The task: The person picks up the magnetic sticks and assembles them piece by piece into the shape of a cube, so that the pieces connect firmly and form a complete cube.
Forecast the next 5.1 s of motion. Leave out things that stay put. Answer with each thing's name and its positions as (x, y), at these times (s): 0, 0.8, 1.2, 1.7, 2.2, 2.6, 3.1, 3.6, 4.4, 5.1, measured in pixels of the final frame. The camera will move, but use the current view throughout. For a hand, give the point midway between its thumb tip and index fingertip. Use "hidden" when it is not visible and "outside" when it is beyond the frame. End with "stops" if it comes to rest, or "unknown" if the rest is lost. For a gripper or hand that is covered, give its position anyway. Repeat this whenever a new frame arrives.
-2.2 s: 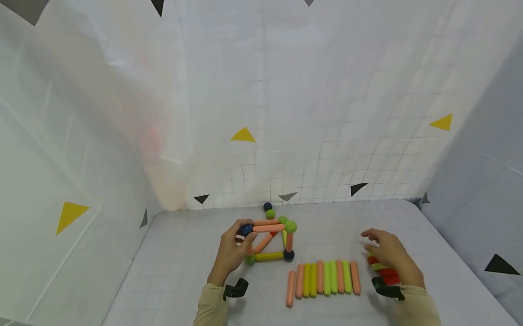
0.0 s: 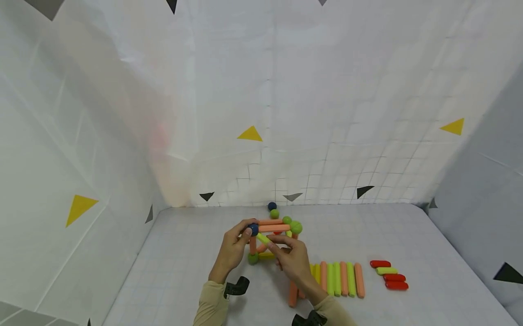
long pink magnetic stick: (293, 293) (293, 293) (294, 292) (293, 298) (291, 298) (291, 264) (284, 251) (282, 255) (284, 260) (290, 262)
right hand: (271, 241) (295, 271) (298, 285) (296, 288) (298, 289) (300, 261) (293, 250) (286, 256) (287, 262) (291, 261)

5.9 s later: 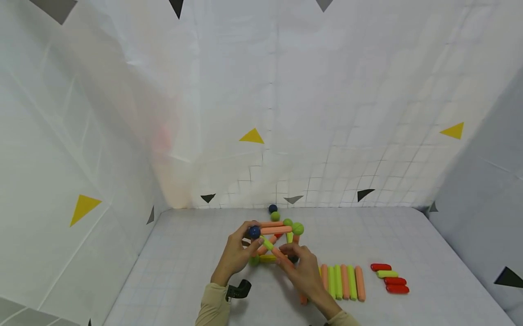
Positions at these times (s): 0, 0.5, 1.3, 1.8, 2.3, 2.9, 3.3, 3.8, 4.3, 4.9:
short lime magnetic stick: (267, 244) (266, 242) (264, 239) (264, 239) (263, 239) (263, 240) (262, 240) (255, 229) hidden hidden
long pink magnetic stick: (281, 257) (278, 253) (277, 248) (279, 249) (280, 248) (280, 249) (279, 249) (266, 247) hidden hidden
left hand: (268, 232) (268, 233) (265, 232) (265, 233) (266, 233) (264, 238) (261, 252) (249, 239) (259, 237) (272, 228)
right hand: (283, 255) (280, 252) (277, 246) (303, 235) (294, 254) (295, 256) (294, 258) (280, 263) (271, 258) (268, 258)

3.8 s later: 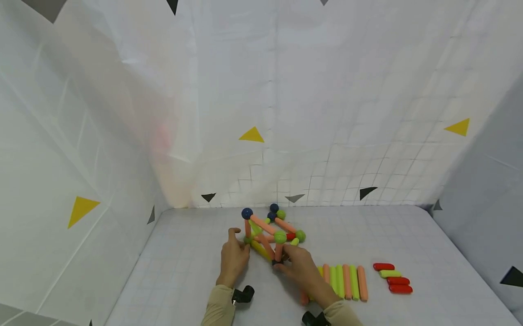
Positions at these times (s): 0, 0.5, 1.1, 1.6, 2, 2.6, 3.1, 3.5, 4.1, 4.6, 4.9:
green magnetic ball: (281, 214) (281, 214) (281, 214) (281, 214) (339, 226) (288, 214) stops
long pink magnetic stick: (347, 282) (347, 282) (347, 282) (347, 282) (347, 282) (347, 282) (347, 282) (347, 282) (344, 284) (344, 276) (334, 247)
left hand: (250, 239) (260, 237) (272, 228) (276, 237) stops
right hand: (281, 263) (272, 258) (269, 258) (318, 232) (343, 229) (326, 228) (344, 267) (349, 272) (342, 277) (344, 266) (344, 239)

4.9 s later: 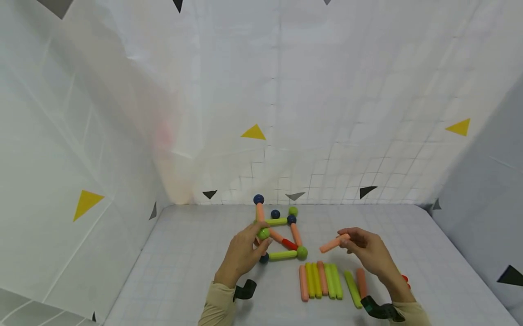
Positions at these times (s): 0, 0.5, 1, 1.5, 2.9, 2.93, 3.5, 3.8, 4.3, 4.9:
green magnetic ball: (293, 212) (293, 212) (293, 212) (293, 212) (284, 213) (284, 213) (287, 211) (296, 203) (309, 216) (311, 225)
long pink magnetic stick: (334, 244) (295, 230) (284, 229) stops
right hand: (344, 237) (309, 226) (296, 225) (305, 216) (289, 210) (289, 211) (292, 208) (302, 204) (316, 218) (311, 226)

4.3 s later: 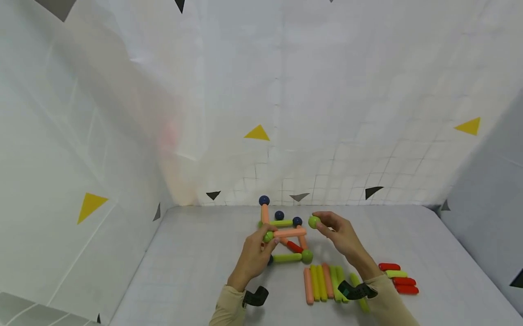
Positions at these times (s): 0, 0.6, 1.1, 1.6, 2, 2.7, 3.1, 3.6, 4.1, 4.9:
green magnetic ball: (314, 222) (311, 229) stops
long pink magnetic stick: (309, 286) (309, 286) (309, 286) (309, 286) (308, 287) (304, 293) (305, 268) (309, 248) stops
right hand: (320, 220) (316, 228) (317, 228) (316, 241) (312, 274) (308, 286) (307, 260) (315, 242) (312, 251) (335, 243)

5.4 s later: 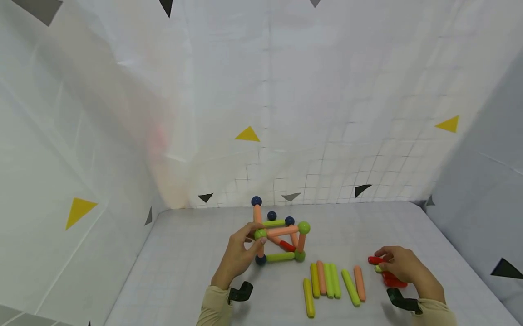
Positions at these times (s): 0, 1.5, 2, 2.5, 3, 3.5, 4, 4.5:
short red magnetic stick: (377, 260) (288, 248) (276, 243) stops
long yellow magnetic stick: (315, 281) (315, 281) (315, 281) (315, 281) (315, 281) (317, 300) (320, 309) (323, 315)
right hand: (382, 263) (296, 248) (280, 244) (290, 250) (313, 274) (311, 282) (306, 283) (305, 288)

